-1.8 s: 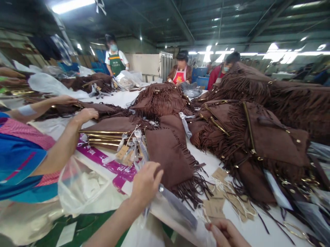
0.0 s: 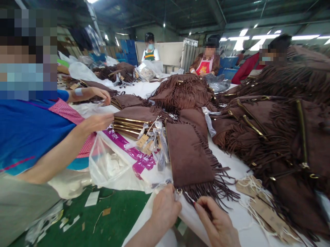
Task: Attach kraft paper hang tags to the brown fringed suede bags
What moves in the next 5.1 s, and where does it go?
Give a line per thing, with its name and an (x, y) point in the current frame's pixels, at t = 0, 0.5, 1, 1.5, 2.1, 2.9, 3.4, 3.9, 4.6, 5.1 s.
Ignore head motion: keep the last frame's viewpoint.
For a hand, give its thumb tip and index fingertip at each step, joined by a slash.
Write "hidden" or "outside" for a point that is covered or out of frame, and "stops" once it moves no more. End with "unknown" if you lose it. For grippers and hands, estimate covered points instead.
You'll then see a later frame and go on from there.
kraft paper hang tag with string: hidden hidden hidden hidden (184, 198) (183, 203) (183, 206) (187, 212) (193, 223) (194, 224)
left hand: (173, 204)/(176, 196) (170, 192)/(175, 194) (170, 191)/(177, 195) (169, 192)/(176, 195) (176, 193)/(180, 200) (177, 194)/(175, 191) (177, 196)/(176, 191) (175, 199)/(175, 197) (185, 201)/(188, 205) (186, 202)/(186, 207)
right hand: (197, 205)/(197, 211) (196, 198)/(192, 196) (189, 186)/(187, 191) (186, 183)/(184, 189) (182, 187)/(182, 193) (185, 184)/(182, 189) (181, 193)/(185, 200) (188, 203)/(190, 208) (190, 214)/(194, 224) (190, 216)/(192, 225)

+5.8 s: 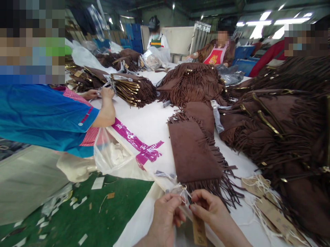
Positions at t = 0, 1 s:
kraft paper hang tag with string: (199, 230) (193, 213)
left hand: (182, 198)/(183, 200) (185, 220)/(184, 227)
right hand: (192, 206)/(193, 204) (190, 203)/(190, 195)

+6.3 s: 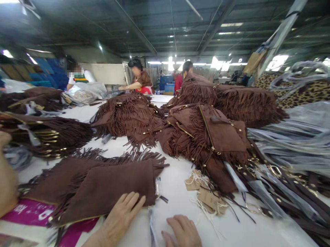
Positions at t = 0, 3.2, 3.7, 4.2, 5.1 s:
kraft paper hang tag with string: hidden (177, 235) (166, 232) stops
left hand: (129, 207)/(145, 199) (139, 226)/(133, 222) (133, 239)/(133, 227) (132, 240)/(133, 228) (133, 235)/(135, 225)
right hand: (168, 229)/(169, 221) (168, 226)/(168, 226) (159, 211)/(160, 215) (156, 208)/(157, 211) (151, 207)/(153, 212)

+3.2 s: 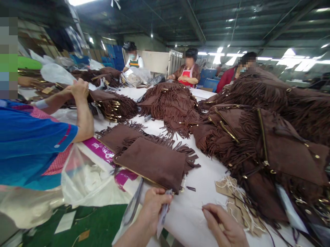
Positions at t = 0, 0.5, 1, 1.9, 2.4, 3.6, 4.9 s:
kraft paper hang tag with string: (212, 223) (202, 215) (201, 215) (198, 213) hidden (193, 202) (184, 225)
left hand: (171, 196)/(166, 191) (168, 203)/(167, 194) (167, 203)/(167, 195) (170, 200)/(170, 194) (171, 199)/(176, 197) (179, 214)/(180, 224) (169, 208)/(175, 214)
right hand: (205, 211)/(202, 211) (197, 194)/(195, 198) (192, 191)/(191, 193) (186, 187)/(185, 193) (188, 191)/(185, 188) (185, 219)/(182, 223) (179, 208)/(175, 214)

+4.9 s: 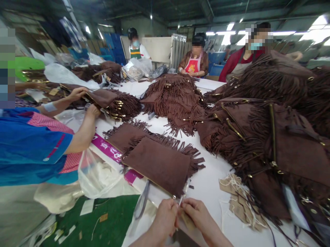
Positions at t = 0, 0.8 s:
left hand: (175, 205)/(181, 211) (179, 200)/(179, 210)

